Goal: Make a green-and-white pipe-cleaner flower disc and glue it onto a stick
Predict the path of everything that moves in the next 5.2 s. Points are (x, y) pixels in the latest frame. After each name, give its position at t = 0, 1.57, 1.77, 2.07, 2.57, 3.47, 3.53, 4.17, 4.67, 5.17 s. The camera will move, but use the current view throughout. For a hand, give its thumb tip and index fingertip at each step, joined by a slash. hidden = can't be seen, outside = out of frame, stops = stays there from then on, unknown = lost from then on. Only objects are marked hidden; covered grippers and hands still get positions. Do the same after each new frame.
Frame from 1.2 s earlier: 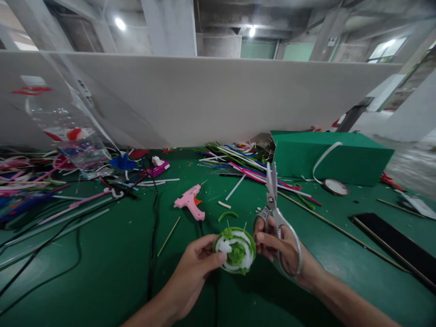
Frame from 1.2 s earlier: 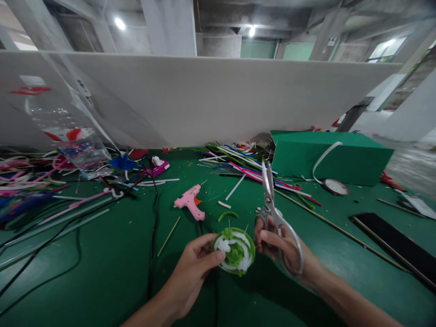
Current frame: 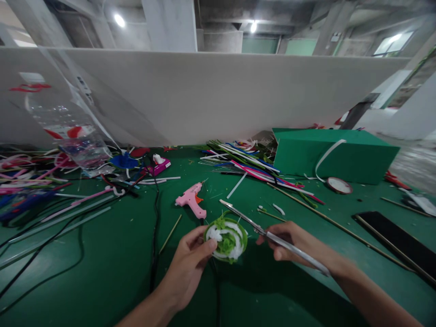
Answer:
green-and-white pipe-cleaner disc: (226, 240) (221, 230) (219, 228) (226, 235) (244, 245) (245, 244) (245, 244) (246, 240) (248, 238) (239, 244)
silver scissors: (264, 233) (266, 225) (266, 225) (265, 224) (267, 212) (268, 211) (268, 211) (271, 209) (274, 207) (275, 214)
left hand: (218, 239)/(216, 226) (213, 237)/(206, 227) (213, 235)/(207, 223) (219, 242)/(210, 227) (219, 235)/(218, 244) (220, 237)/(219, 247) (221, 238)/(219, 250) (235, 256)/(233, 258) (237, 262)/(237, 262) (234, 256)/(232, 242)
right hand: (271, 257)/(260, 247) (285, 245)/(258, 231) unknown

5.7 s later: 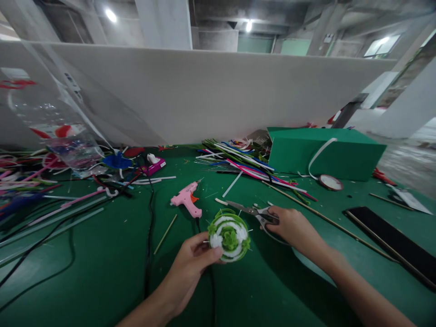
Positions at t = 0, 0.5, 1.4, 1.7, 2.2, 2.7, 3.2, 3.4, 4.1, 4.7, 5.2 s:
green-and-white pipe-cleaner disc: (229, 237) (230, 238) (235, 251) (243, 254) (236, 266) (237, 278) (239, 296) (238, 296) (235, 301) stops
left hand: (224, 248)/(223, 236) (224, 249)/(222, 236) (224, 265)/(238, 261) (218, 264)/(237, 252) (234, 254)/(238, 262) (235, 262)/(234, 276) (236, 270)/(239, 272) (234, 269)/(238, 277) (233, 269)/(236, 280) (235, 267)/(238, 278) (234, 268)/(242, 272)
right hand: (268, 224)/(268, 220) (267, 221)/(266, 213) (255, 234)/(245, 240) (246, 238)/(246, 237) (243, 246)/(239, 245) (242, 249)/(240, 252) (241, 261)/(237, 264) (240, 261)/(236, 265) (238, 269)/(242, 285) (231, 262)/(236, 263) (229, 269)/(237, 264)

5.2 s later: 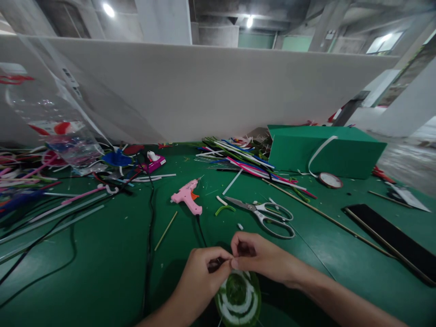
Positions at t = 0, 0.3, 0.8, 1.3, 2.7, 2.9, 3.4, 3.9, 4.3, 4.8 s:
green-and-white pipe-cleaner disc: (238, 296) (239, 294) (239, 293) (242, 292) (237, 273) (236, 273) (238, 270) (241, 272) (235, 263) (238, 285)
left hand: (234, 263)/(242, 268) (236, 263)/(243, 265) (232, 259)/(238, 269) (233, 262)/(241, 268) (231, 254)/(229, 257) (231, 254)/(228, 259) (231, 249)/(230, 254) (233, 253)/(232, 256) (225, 247)/(222, 253) (235, 260)/(235, 262)
right hand: (230, 265)/(237, 260) (231, 265)/(237, 258) (233, 264)/(235, 256) (235, 262)/(236, 255) (246, 258)/(244, 258) (246, 258)/(244, 258) (246, 254)/(244, 255) (246, 254)/(243, 255) (246, 237)/(243, 244) (242, 259)/(241, 259)

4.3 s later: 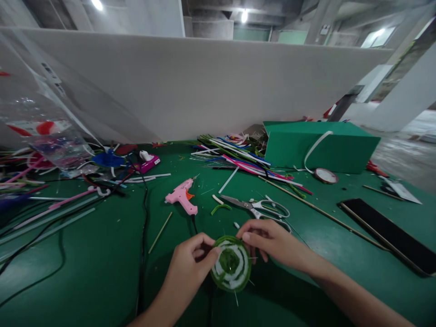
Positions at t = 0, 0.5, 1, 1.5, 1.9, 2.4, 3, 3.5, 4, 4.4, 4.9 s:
green-and-white pipe-cleaner disc: (230, 263) (233, 286) (232, 292) (230, 296) (230, 300) (228, 299) (226, 298) (226, 287) (229, 286) stops
left hand: (220, 248)/(217, 254) (230, 261)/(230, 262) (229, 263)/(226, 271) (229, 264)/(223, 272) (229, 267)/(223, 274) (230, 265)/(229, 272) (227, 263)/(226, 270) (222, 251)/(224, 258) (229, 259)/(227, 264) stops
right hand: (241, 237)/(238, 243) (237, 260)/(236, 260) (234, 257)/(233, 261) (236, 261)/(232, 262) (237, 265)/(238, 276) (235, 261)/(232, 267) (235, 273)/(226, 275) (231, 259)/(236, 267) (234, 259)/(238, 268) stops

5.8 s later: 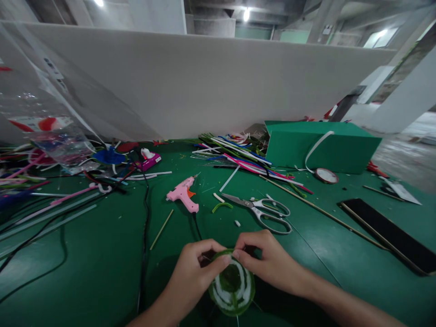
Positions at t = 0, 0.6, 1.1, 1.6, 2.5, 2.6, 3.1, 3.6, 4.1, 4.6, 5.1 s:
green-and-white pipe-cleaner disc: (232, 283) (227, 259) (237, 288) (234, 291) (232, 296) (232, 295) (231, 271) (231, 273) (232, 277) stops
left hand: (231, 256)/(231, 264) (223, 240)/(220, 246) (234, 260)/(231, 256) (232, 261)/(232, 262) (228, 263)/(232, 272) (227, 261)/(230, 270) (223, 247)/(230, 250) (229, 254)/(232, 253) (229, 255)/(233, 255) stops
right hand: (236, 253)/(239, 266) (238, 238)/(238, 245) (238, 255)/(234, 251) (236, 253)/(235, 257) (236, 263)/(243, 277) (236, 261)/(239, 271) (238, 255)/(241, 259) stops

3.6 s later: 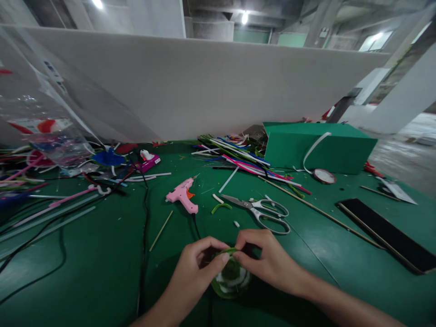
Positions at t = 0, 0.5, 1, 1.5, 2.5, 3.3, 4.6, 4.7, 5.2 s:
green-and-white pipe-cleaner disc: (230, 273) (231, 277) (231, 279) (232, 277) (232, 279) (231, 286) (229, 287) (229, 283) (229, 278)
left hand: (228, 255)/(231, 253) (228, 255)/(232, 255) (226, 257)/(231, 258) (227, 256)/(232, 257) (229, 256)/(231, 256) (229, 263)/(231, 266) (228, 258)/(229, 269) (228, 255)/(230, 266) (232, 258)/(232, 263)
right hand: (237, 254)/(240, 261) (236, 255)/(239, 260) (235, 256)/(238, 261) (235, 255)/(238, 260) (237, 256)/(238, 259) (236, 250)/(234, 252) (236, 259)/(233, 260) (234, 259)/(235, 259) (239, 262)/(243, 271)

